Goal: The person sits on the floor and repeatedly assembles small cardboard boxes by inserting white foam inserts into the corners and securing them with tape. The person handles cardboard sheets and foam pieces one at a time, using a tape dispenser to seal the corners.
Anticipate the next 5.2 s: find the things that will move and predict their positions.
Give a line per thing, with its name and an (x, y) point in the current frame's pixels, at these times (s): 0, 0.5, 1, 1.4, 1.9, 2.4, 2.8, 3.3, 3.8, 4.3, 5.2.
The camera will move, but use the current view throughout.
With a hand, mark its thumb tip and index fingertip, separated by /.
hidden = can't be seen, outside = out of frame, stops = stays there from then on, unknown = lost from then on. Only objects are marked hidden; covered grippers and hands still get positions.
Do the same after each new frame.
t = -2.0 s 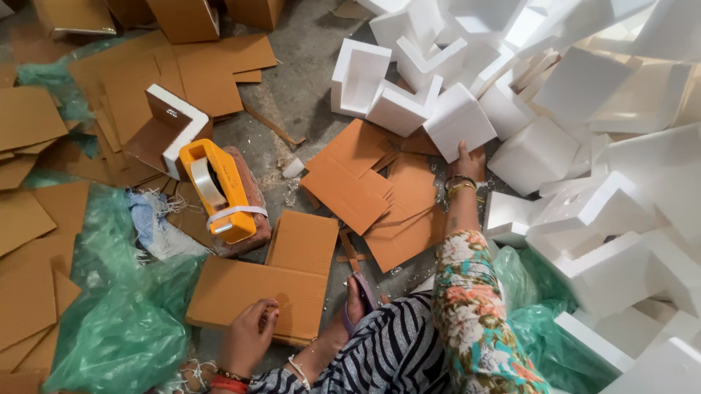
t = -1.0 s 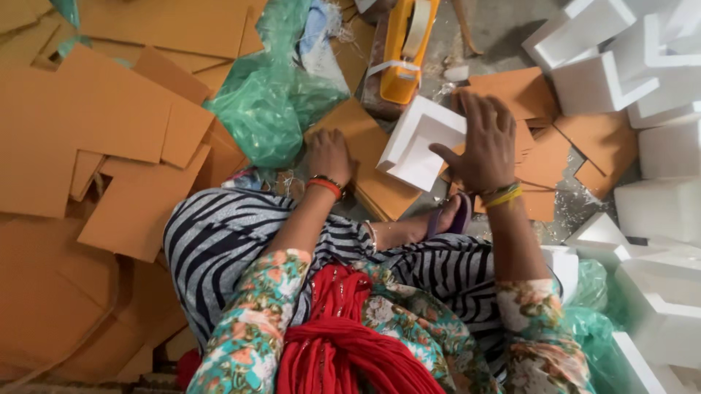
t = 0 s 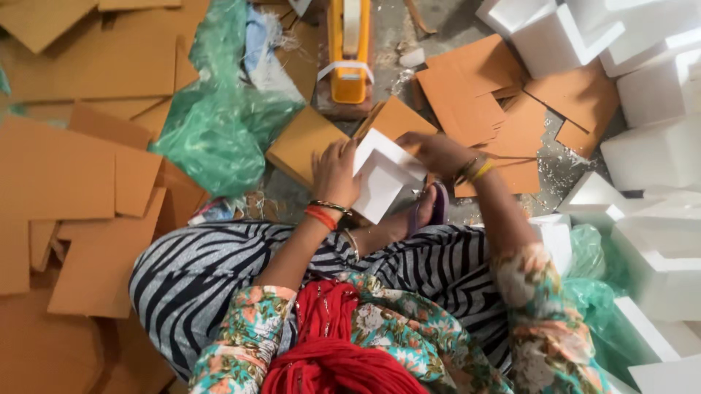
white foam corner insert: (382, 175) (349, 177) (356, 158) (361, 142) (365, 154) (352, 160) (336, 136) (333, 127) (336, 127) (339, 126) (317, 133)
orange L-shaped cardboard sheet: (460, 85) (471, 74) (354, 134) (331, 181) (356, 172) (352, 187) (346, 175) (335, 164) (338, 168) (342, 165) (336, 162)
tan L-shaped cardboard sheet: (318, 142) (318, 142) (318, 142) (318, 142) (318, 142) (378, 139) (362, 130) hidden hidden hidden hidden
left hand: (363, 172)/(352, 135) (323, 172)/(320, 133) (339, 155)/(338, 157) (344, 153)/(343, 132) (349, 164)/(338, 134) (325, 175)/(326, 134) (328, 156)/(296, 124) (329, 135)/(322, 113) (337, 143)/(328, 113) (323, 142)/(332, 112) (305, 134)/(302, 115)
right hand: (409, 166)/(409, 140) (434, 135)/(459, 102) (358, 189)/(345, 149) (363, 215)/(336, 199) (351, 234)/(341, 187) (408, 137)/(415, 130) (366, 150)/(364, 128) (351, 60)/(358, 70) (360, 145)/(378, 143) (364, 105)/(363, 106) (349, 141)/(341, 113)

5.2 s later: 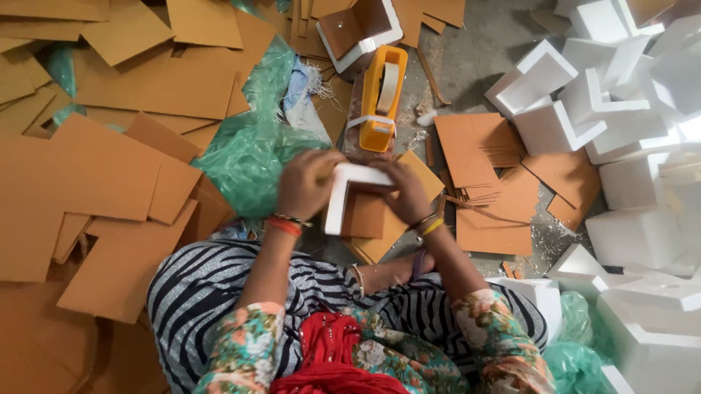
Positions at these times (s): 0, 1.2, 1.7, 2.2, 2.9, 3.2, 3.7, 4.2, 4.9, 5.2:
white foam corner insert: (348, 178) (374, 179) (387, 209) (351, 165) (365, 170) (366, 168) (368, 168) (402, 183) (348, 181) (354, 173)
orange L-shaped cardboard sheet: (366, 210) (366, 212) (368, 227) (359, 195) (364, 207) (363, 208) (364, 205) (387, 213) (339, 186) hidden
tan L-shaped cardboard sheet: hidden hidden hidden (348, 151) hidden hidden hidden (392, 169) (375, 200) (384, 199)
left hand: (338, 178)/(339, 160) (362, 184)/(379, 167) (368, 204)/(386, 198) (333, 170)/(327, 155) (357, 176)/(367, 160) (361, 182)/(365, 158) (352, 181)/(369, 160) (355, 190)/(362, 172) (365, 194)/(348, 154) (365, 181)/(359, 157)
right hand: (376, 191)/(374, 164) (382, 167)/(379, 154) (393, 192)/(384, 185) (377, 185)/(383, 160) (387, 158)/(389, 166) (378, 186)/(389, 193) (383, 156)/(378, 151) (424, 174)/(410, 173) (396, 157)/(397, 153) (386, 119)/(394, 119)

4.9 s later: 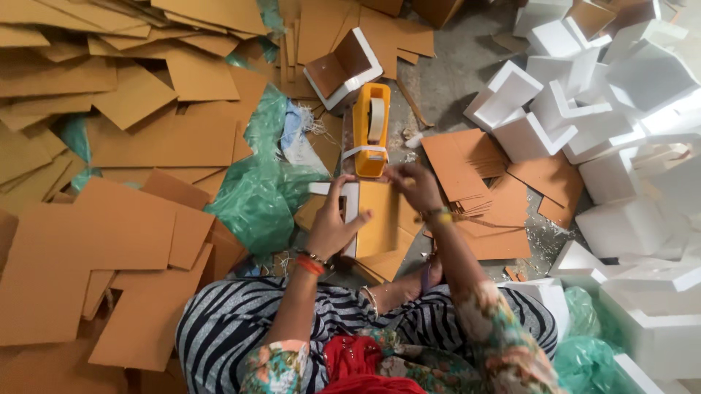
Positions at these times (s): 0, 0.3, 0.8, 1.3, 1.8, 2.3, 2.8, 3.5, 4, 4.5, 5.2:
white foam corner insert: (348, 202) (352, 193) (355, 192) (357, 189) (358, 195) (358, 199) (401, 229) hidden hidden hidden hidden
white foam corner insert: (532, 138) (532, 138) (532, 138) (532, 138) (532, 138) (532, 138) (532, 138) (532, 138) (536, 122) (456, 163) (385, 233)
tan L-shaped cardboard sheet: (377, 217) (385, 215) (374, 220) (375, 214) (381, 218) (391, 221) (405, 273) hidden hidden hidden hidden
left hand: (367, 213)/(345, 177) (364, 200)/(356, 178) (361, 189)/(362, 180) (362, 186)/(362, 176) (377, 199)/(361, 176) (379, 215)/(370, 176) (385, 285)/(421, 244) (362, 237)/(364, 220) (360, 244)/(368, 224) (355, 228)/(353, 215) (338, 211)/(320, 183)
right hand: (391, 173)/(391, 169) (376, 139)/(383, 138) (381, 199)/(380, 193) (384, 194)/(396, 183) (379, 197)/(391, 176) (382, 160)/(380, 171) (417, 214)/(421, 189) (693, 35)/outside (510, 146)/(519, 131) (491, 172)/(485, 144) (397, 219)/(403, 197)

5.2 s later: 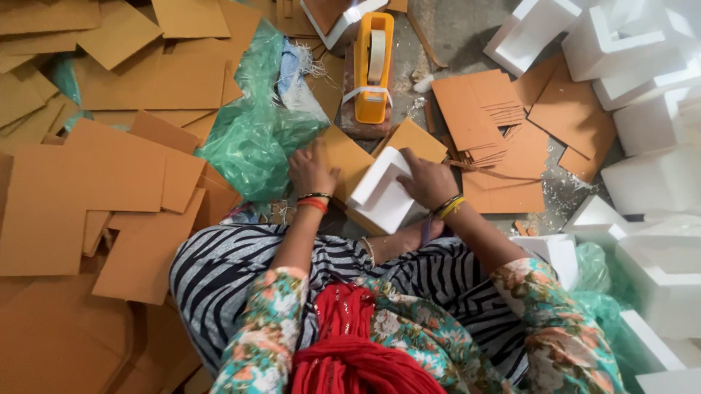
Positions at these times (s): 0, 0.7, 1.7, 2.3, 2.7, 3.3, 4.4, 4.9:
white foam corner insert: (386, 192) (392, 189) (375, 155) (385, 169) (379, 166) (365, 145) (362, 144) (368, 150)
orange L-shaped cardboard sheet: (469, 105) (477, 88) (364, 178) (379, 190) (377, 197) (370, 178) (356, 183) (359, 185)
tan L-shaped cardboard sheet: (350, 164) (350, 164) (350, 164) (350, 164) (398, 145) (379, 138) hidden hidden
left hand: (341, 170)/(321, 141) (369, 188)/(367, 149) (345, 162)/(338, 153) (370, 176)/(362, 151) (362, 177)/(360, 150) (347, 164)/(335, 136) (338, 155)/(356, 133) (344, 158)/(364, 138)
right hand: (399, 178)/(407, 154) (454, 139)/(482, 125) (373, 221)/(350, 185) (374, 235)/(366, 203) (404, 167)/(404, 158) (392, 172)/(393, 153) (372, 162)/(389, 167) (383, 129)/(387, 129)

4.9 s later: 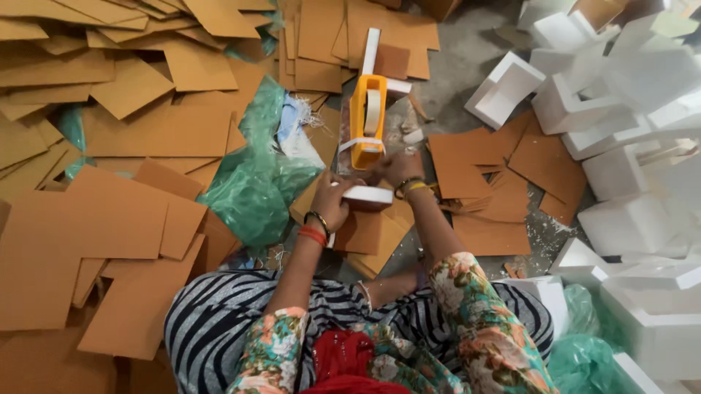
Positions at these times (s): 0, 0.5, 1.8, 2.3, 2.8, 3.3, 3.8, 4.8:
white foam corner insert: (367, 195) (350, 186) (370, 184) (371, 182) (383, 200) (352, 175) (355, 178) (363, 190)
orange L-shaped cardboard sheet: (359, 228) (357, 207) (364, 223) (364, 220) (369, 224) (347, 214) (351, 215) (359, 222)
left hand: (343, 202)/(362, 183) (328, 195)/(340, 176) (358, 193)/(365, 174) (356, 192)/(367, 174) (362, 196)/(382, 189) (343, 176)/(341, 162) (344, 181)/(347, 169) (357, 196)/(371, 184)
right hand: (377, 174)/(381, 174) (386, 183)/(378, 182) (377, 202)/(391, 210) (376, 158)/(375, 161) (394, 184)/(384, 179) (374, 191)/(371, 173) (373, 169)/(383, 184) (378, 177)/(375, 177)

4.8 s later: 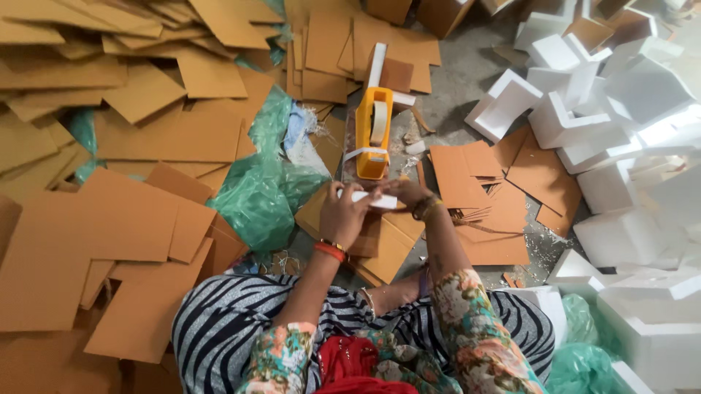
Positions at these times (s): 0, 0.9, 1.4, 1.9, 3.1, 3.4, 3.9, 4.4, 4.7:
white foam corner insert: (370, 200) (340, 193) (356, 196) (357, 197) hidden hidden hidden hidden hidden
white foam corner insert: (503, 106) (503, 106) (503, 106) (503, 106) (503, 106) (503, 106) (512, 95) (486, 112) (424, 205)
tan L-shaped cardboard sheet: hidden (371, 217) (378, 222) (384, 229) (464, 333) hidden hidden hidden hidden
left hand: (366, 206)/(379, 194) (359, 200)/(349, 178) (362, 193)/(359, 183) (373, 199)/(361, 185) (385, 291)/(424, 243) (375, 214)/(372, 206) (384, 234)/(374, 250) (385, 229)/(375, 245) (368, 217)/(366, 233)
right hand: (384, 188)/(380, 187) (400, 178)/(400, 174) (377, 183)/(380, 184) (376, 188)/(386, 187) (455, 251)/(455, 254) (626, 61)/(625, 62) (517, 108)/(519, 91) (475, 122)/(480, 112) (407, 215)/(405, 189)

